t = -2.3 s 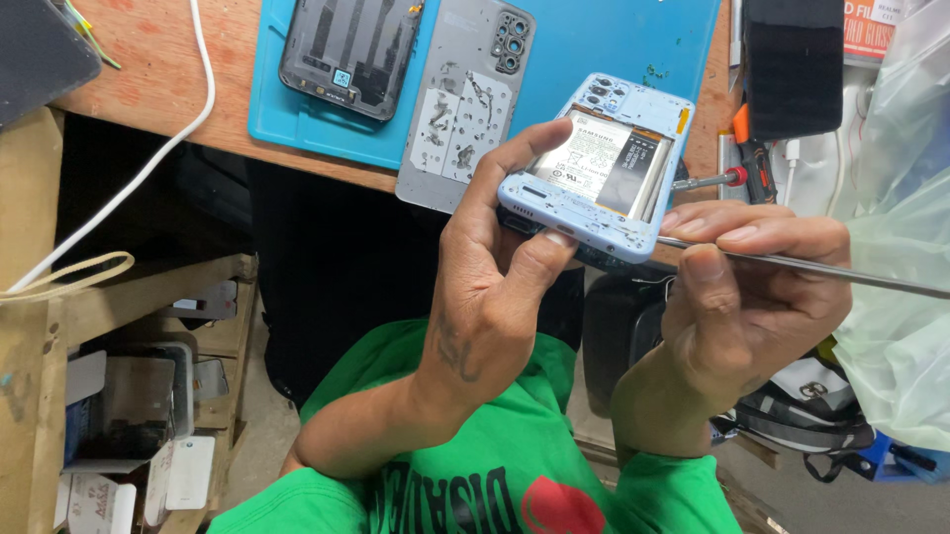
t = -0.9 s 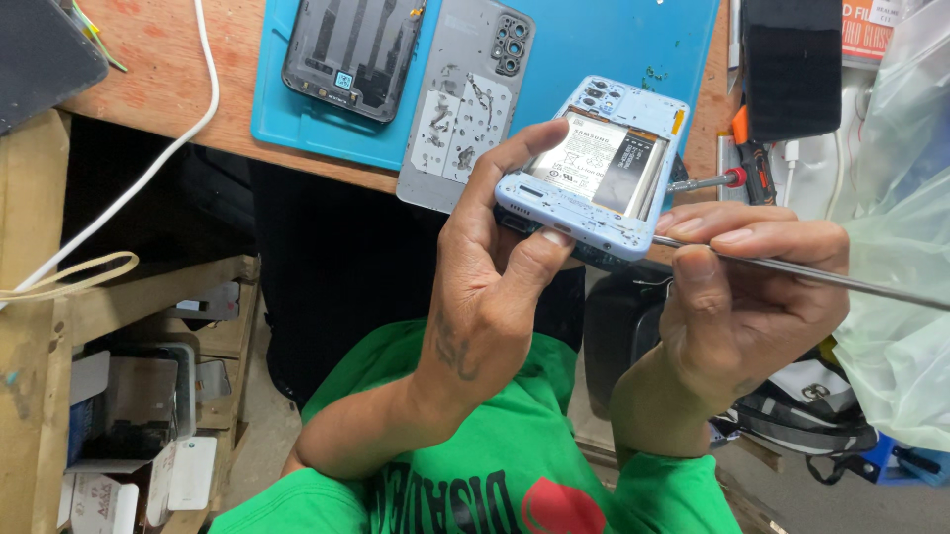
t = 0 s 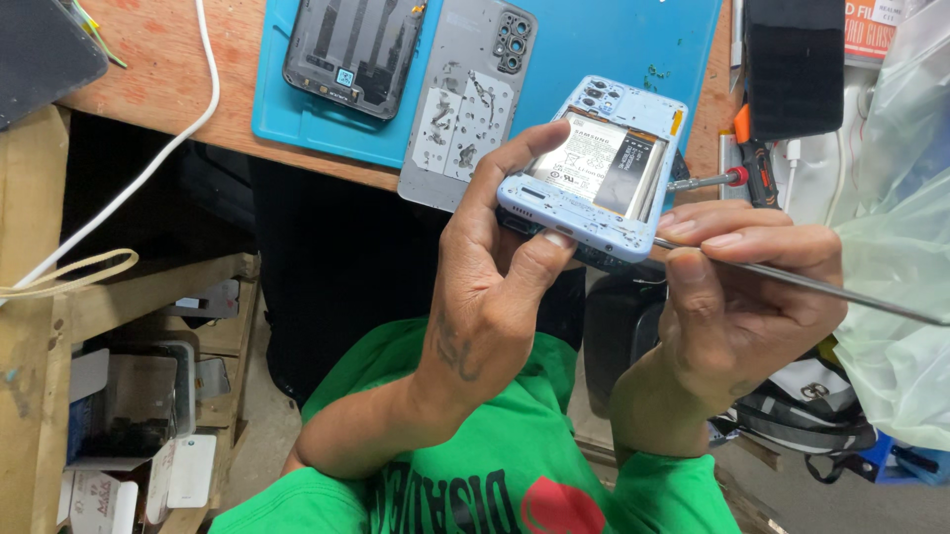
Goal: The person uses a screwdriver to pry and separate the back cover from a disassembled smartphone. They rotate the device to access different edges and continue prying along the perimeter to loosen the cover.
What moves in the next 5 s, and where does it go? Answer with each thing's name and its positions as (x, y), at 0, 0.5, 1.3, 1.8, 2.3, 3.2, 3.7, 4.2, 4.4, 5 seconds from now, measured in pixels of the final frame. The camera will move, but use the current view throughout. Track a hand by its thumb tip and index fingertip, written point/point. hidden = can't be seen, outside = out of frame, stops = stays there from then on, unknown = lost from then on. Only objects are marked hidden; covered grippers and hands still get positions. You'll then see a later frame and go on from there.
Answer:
light blue smartphone with exposed battery: (594, 169) (590, 166) (588, 164) (588, 163) (582, 162) (579, 160) (577, 158) (573, 153) (568, 149) (566, 158)
long thin metal pry tool: (802, 282) (778, 300) (791, 280) (788, 280) (781, 283) (782, 266) (782, 268) (769, 285) (760, 292) (754, 311)
left hand: (563, 237)/(566, 131) (558, 236)/(559, 127) (554, 238)/(555, 129) (556, 238)/(552, 135) (552, 240)/(550, 140) (550, 231)/(546, 130) (548, 232)/(546, 122) (544, 239)/(537, 134) (545, 242)/(532, 136) (557, 235)/(537, 136)
right hand: (684, 249)/(724, 255) (664, 245)/(708, 263) (687, 254)/(727, 253) (690, 254)/(727, 251) (679, 252)/(717, 255) (687, 244)/(723, 241) (686, 241)/(721, 242) (669, 249)/(710, 249) (656, 253)/(709, 248) (639, 260)/(688, 250)

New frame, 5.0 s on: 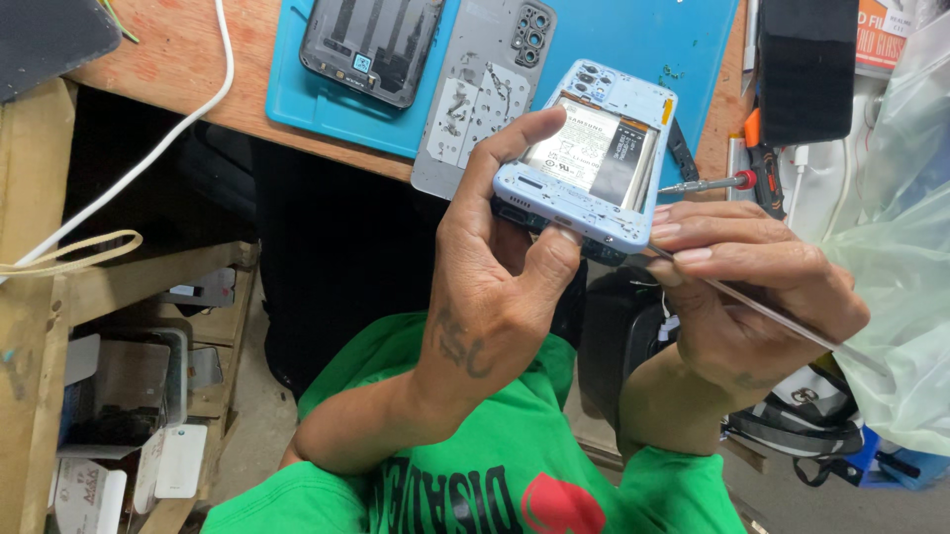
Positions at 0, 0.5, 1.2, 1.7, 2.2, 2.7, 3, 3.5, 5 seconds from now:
long thin metal pry tool: (769, 311) (791, 292) (804, 272) (798, 273) (780, 288) (766, 319) (741, 326) (747, 308) (776, 291)
left hand: (575, 230)/(557, 131) (576, 233)/(562, 131) (566, 229)/(561, 120) (561, 227)/(561, 121) (556, 230)/(552, 116) (554, 241)/(552, 123) (549, 242)/(546, 133) (548, 237)/(545, 124) (557, 242)/(554, 132)
right hand: (654, 259)/(704, 249) (665, 250)/(717, 238) (692, 243)/(738, 232) (693, 258)/(737, 239) (680, 260)/(721, 249) (662, 267)/(722, 260) (640, 274)/(701, 272) (653, 268)/(709, 260) (658, 267)/(704, 246)

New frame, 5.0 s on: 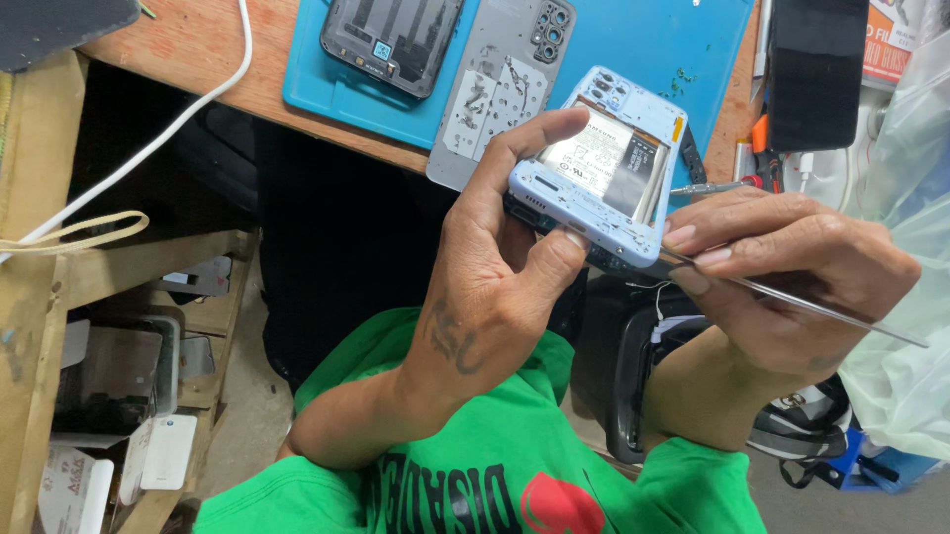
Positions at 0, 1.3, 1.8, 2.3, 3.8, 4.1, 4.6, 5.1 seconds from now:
light blue smartphone with exposed battery: (601, 166) (598, 173) (602, 173) (602, 173) (604, 178) (612, 181) stops
long thin metal pry tool: (794, 298) (799, 272) (803, 289) (804, 287) (805, 280) (801, 289) (806, 298) (804, 308)
left hand: (579, 242)/(580, 132) (560, 231)/(575, 122) (564, 231)/(576, 121) (562, 233)/(577, 123) (559, 240)/(578, 125) (562, 241)/(581, 130) (561, 243)/(587, 129) (554, 250)/(587, 132)
right hand: (674, 271)/(723, 251) (703, 252)/(740, 234) (699, 254)/(740, 241) (701, 252)/(737, 242) (694, 268)/(727, 246) (694, 274)/(730, 252) (692, 276)/(729, 258) (684, 280)/(718, 264)

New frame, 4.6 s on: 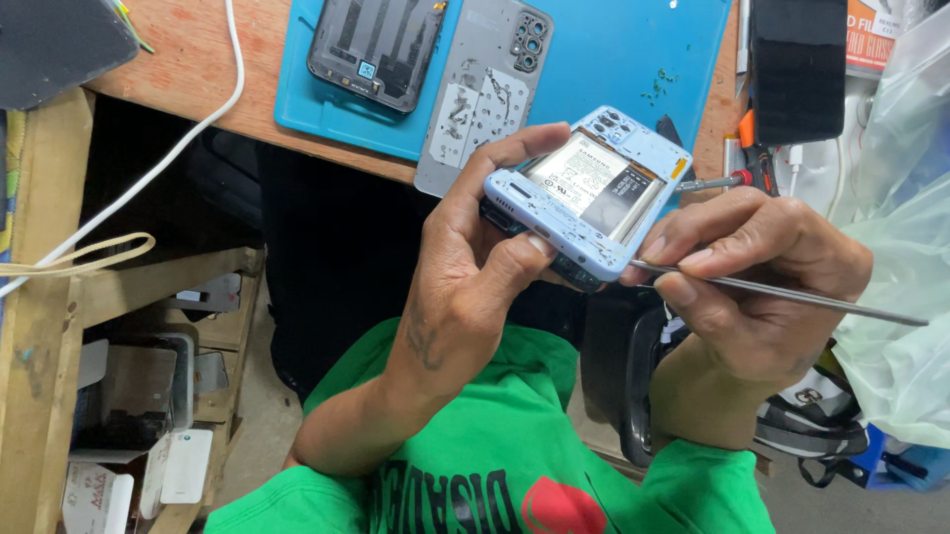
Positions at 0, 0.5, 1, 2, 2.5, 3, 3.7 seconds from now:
long thin metal pry tool: (779, 292) (779, 302) (756, 320) (754, 343) (760, 346) (759, 326) (753, 317)
right hand: (671, 274)/(704, 256) (664, 279)/(694, 262) (654, 291)/(694, 275) (640, 291)/(678, 281) (642, 293)/(681, 283) (647, 285)/(687, 277) (659, 277)/(702, 274)

